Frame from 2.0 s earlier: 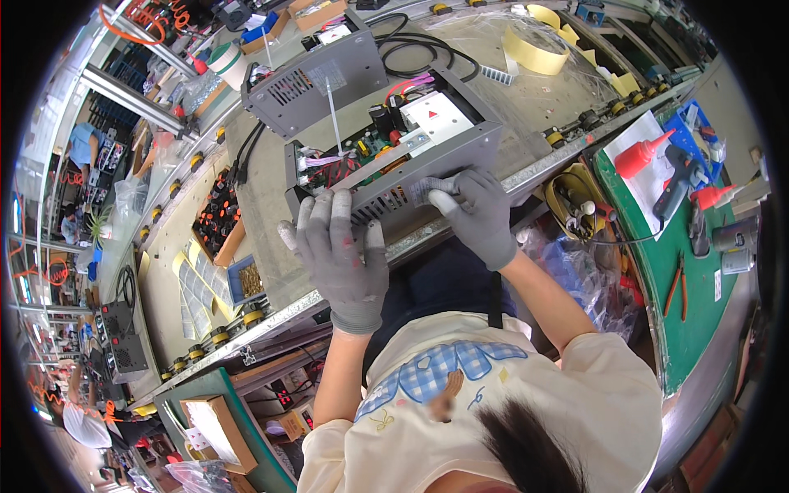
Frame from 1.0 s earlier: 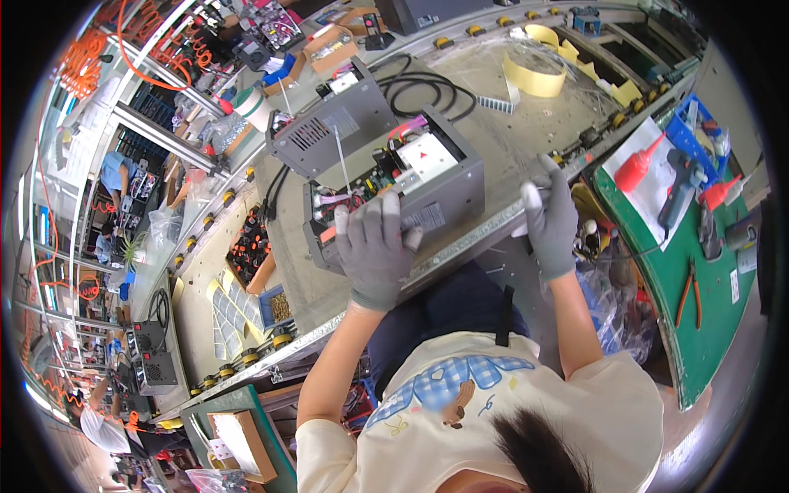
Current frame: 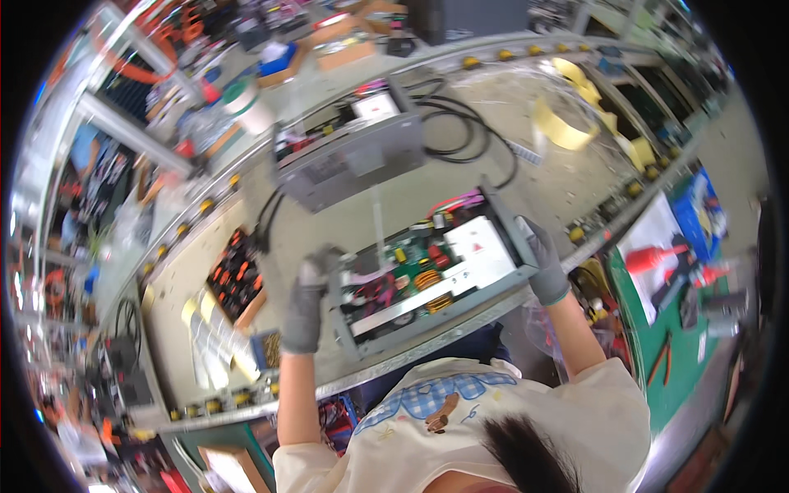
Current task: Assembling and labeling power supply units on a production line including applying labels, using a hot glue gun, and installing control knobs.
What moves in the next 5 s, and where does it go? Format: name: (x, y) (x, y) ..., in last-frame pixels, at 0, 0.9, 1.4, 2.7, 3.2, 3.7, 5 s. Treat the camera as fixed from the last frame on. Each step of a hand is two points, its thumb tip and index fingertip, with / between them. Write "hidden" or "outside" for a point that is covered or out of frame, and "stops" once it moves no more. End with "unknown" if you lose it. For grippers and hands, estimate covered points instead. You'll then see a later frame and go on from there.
blue hot glue gun: (678, 274) (721, 286) (550, 206) (522, 141) (501, 167) (498, 256) (538, 171)
left hand: (308, 268)/(321, 256) (359, 233)/(372, 206) (450, 210)/(451, 159) (399, 267)/(404, 261) (406, 277)/(413, 267) (373, 244)/(388, 229) (318, 195)/(322, 186)
right hand: (525, 226)/(508, 223) (703, 287)/(699, 280) (533, 291)/(536, 229) (522, 215)/(519, 166) (514, 252)/(503, 187) (538, 313)/(529, 272) (557, 256)/(535, 186)

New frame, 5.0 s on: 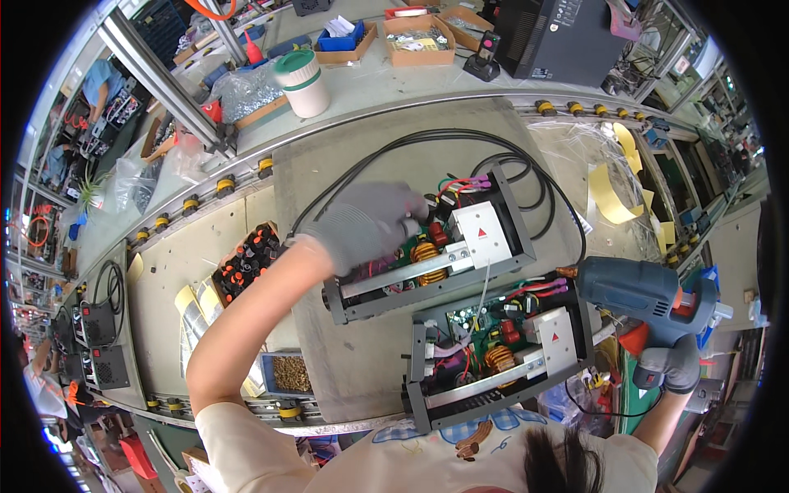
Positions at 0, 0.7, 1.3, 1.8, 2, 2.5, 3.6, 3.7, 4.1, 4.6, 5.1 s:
blue hot glue gun: (641, 296) (590, 264) (553, 237) (553, 232) (548, 226) (519, 227) (512, 193) (521, 193) (627, 225) (710, 355) (676, 346)
left hand: (411, 229)/(414, 216) (413, 228)/(406, 215) (418, 224)/(409, 217) (410, 246)/(428, 239) (410, 247)/(430, 237) (397, 237)/(413, 223) (358, 207)/(354, 189) (367, 208)/(359, 189) (598, 244)/(571, 218) (622, 227)/(617, 205) (282, 242)/(288, 222)
right hand: (630, 369)/(627, 299) (607, 324)/(595, 272) (576, 305)/(572, 243) (573, 298)/(570, 236) (571, 292)/(565, 228) (549, 292)/(547, 233) (541, 253)/(544, 225) (548, 254)/(546, 223) (608, 303)/(631, 260) (687, 393)/(708, 365) (662, 351)/(665, 350)

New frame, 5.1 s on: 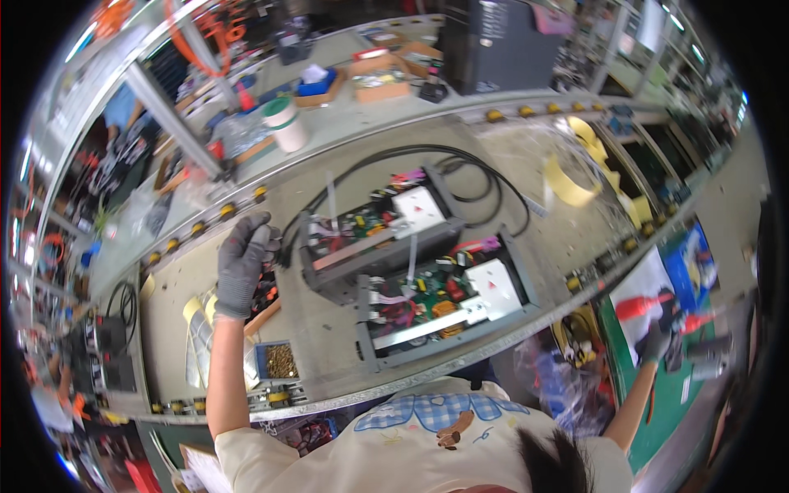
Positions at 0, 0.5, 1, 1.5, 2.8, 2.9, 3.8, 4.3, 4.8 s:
open gray power supply unit: (444, 299) (444, 299) (444, 299) (444, 299) (437, 307) (425, 300) (426, 294) stops
open gray power supply unit: (380, 232) (380, 232) (380, 232) (377, 223) (388, 210) stops
orange-handled cutting pliers: (650, 401) (650, 401) (650, 401) (650, 401) (650, 401) (650, 401) (652, 390) (470, 168) (388, 172)
left hand: (264, 231)/(269, 218) (266, 265)/(273, 257) (290, 260)/(303, 267) (325, 284)/(320, 264) (333, 294)/(359, 284) (324, 326)/(337, 298) (325, 247)/(319, 239) (417, 140)/(421, 110) (374, 162)/(374, 150)
right hand: (656, 320)/(659, 319) (654, 330)/(660, 333) (661, 320)/(661, 319) (428, 154)/(407, 186) (523, 238)/(492, 236) (527, 234)/(488, 228) (646, 394)/(647, 404) (473, 202)/(479, 148) (381, 219)/(354, 211)

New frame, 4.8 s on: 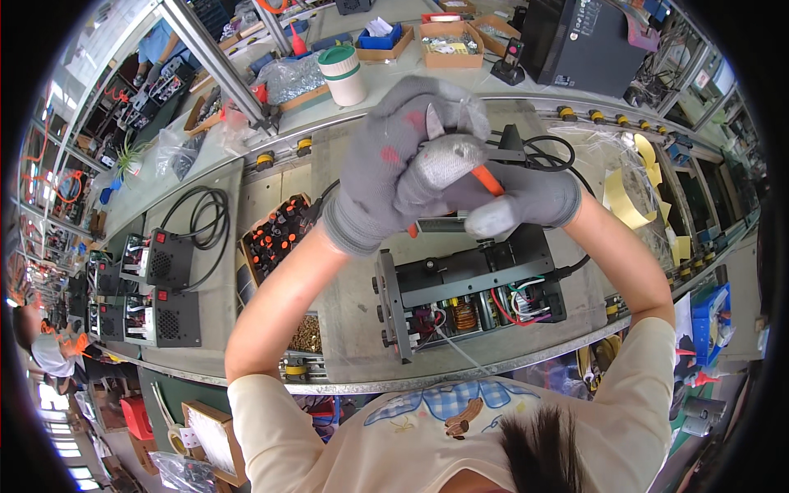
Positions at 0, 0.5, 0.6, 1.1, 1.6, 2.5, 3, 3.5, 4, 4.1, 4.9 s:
orange-handled cutting pliers: (475, 166) (451, 184) (431, 188) (415, 191) (418, 193) (442, 330) (602, 409) (663, 434) (637, 442) stops
strip of small labels: (590, 220) (590, 220) (590, 220) (590, 220) (590, 220) (590, 220) (590, 220) (590, 220) (590, 220) (580, 216) (611, 175)
white cable tie tail: (464, 352) (464, 352) (464, 352) (464, 352) (464, 352) (469, 351) (587, 263) (675, 160) hidden hidden hidden
white cable tie tail: hidden (414, 206) (413, 207) (414, 215) (415, 222) hidden hidden hidden hidden hidden hidden
left hand: (475, 159)/(471, 139) (400, 231)/(427, 213) (394, 228)/(426, 220) (399, 233)/(420, 222) (405, 228)/(414, 214) (461, 367)/(475, 347) (446, 358)/(451, 348) (664, 198)/(663, 145) (573, 184)/(571, 167) (573, 192)/(576, 172) (620, 146)/(612, 141)
right hand: (461, 226)/(422, 201) (479, 167)/(462, 152) (451, 164)/(437, 159) (430, 165)/(424, 161) (434, 179)/(433, 174) (474, 290)/(462, 294) (472, 308)/(470, 299) (657, 433)/(665, 441) (626, 235)/(628, 226) (591, 205)/(590, 194) (608, 197)/(604, 178)

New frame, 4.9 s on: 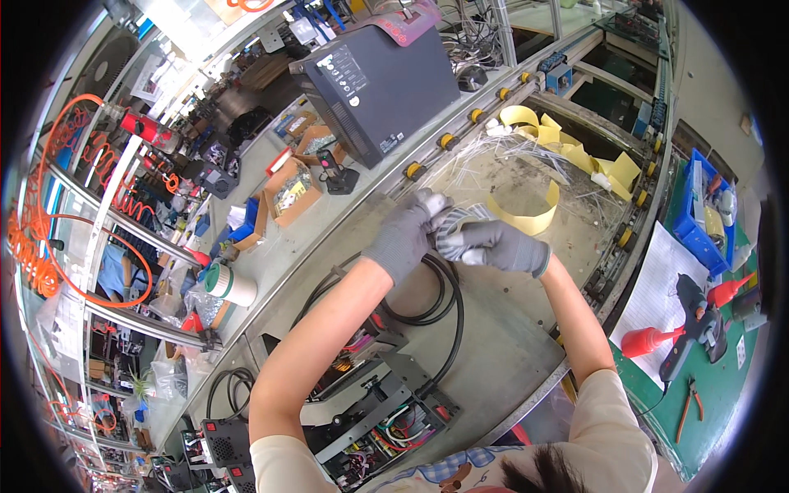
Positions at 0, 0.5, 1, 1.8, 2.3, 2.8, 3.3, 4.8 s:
strip of small labels: (454, 228) (496, 189) (486, 227) (461, 224) (417, 236) (383, 240) (401, 248) (394, 298)
white label backing strip: hidden (468, 210) (460, 177) (449, 210) (458, 214) (465, 218) stops
left hand: (436, 195)/(436, 187) (418, 192)/(437, 202) (408, 148)/(474, 177) (467, 270)/(460, 240) (389, 229)/(382, 212) (363, 241)/(361, 238) (366, 298)/(331, 271) (380, 326)/(337, 283)
right hand: (460, 258)/(442, 244) (498, 164)/(480, 146) (477, 234)/(461, 226) (460, 191)/(451, 165) (399, 222)/(392, 210) (371, 228)/(365, 225) (364, 251)/(366, 252) (362, 305)/(370, 300)

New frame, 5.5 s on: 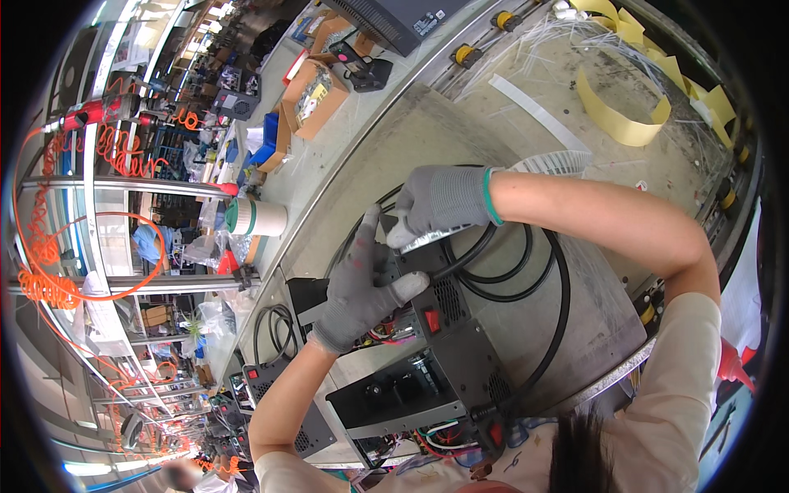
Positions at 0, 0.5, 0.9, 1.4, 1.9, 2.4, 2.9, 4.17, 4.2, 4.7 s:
strip of small labels: (438, 235) (460, 299) (470, 327) (480, 351) (471, 355) (473, 357) (581, 180) hidden hidden hidden
left hand: (424, 282)/(369, 212) (446, 320)/(434, 300) (453, 356)/(446, 325) (454, 415)/(433, 347) (448, 411)/(426, 344) (449, 415)/(425, 345) (284, 387)/(277, 373) (337, 347)/(330, 335) (336, 344)/(330, 333) (315, 351)/(309, 344)
right hand: (398, 244)/(417, 231) (446, 319)/(461, 301) (461, 346)/(457, 324) (463, 355)/(466, 350) (460, 356)/(461, 350) (453, 360)/(465, 350) (619, 173)/(621, 166) (640, 159)/(653, 151) (649, 143)/(661, 129) (333, 320)/(337, 311)

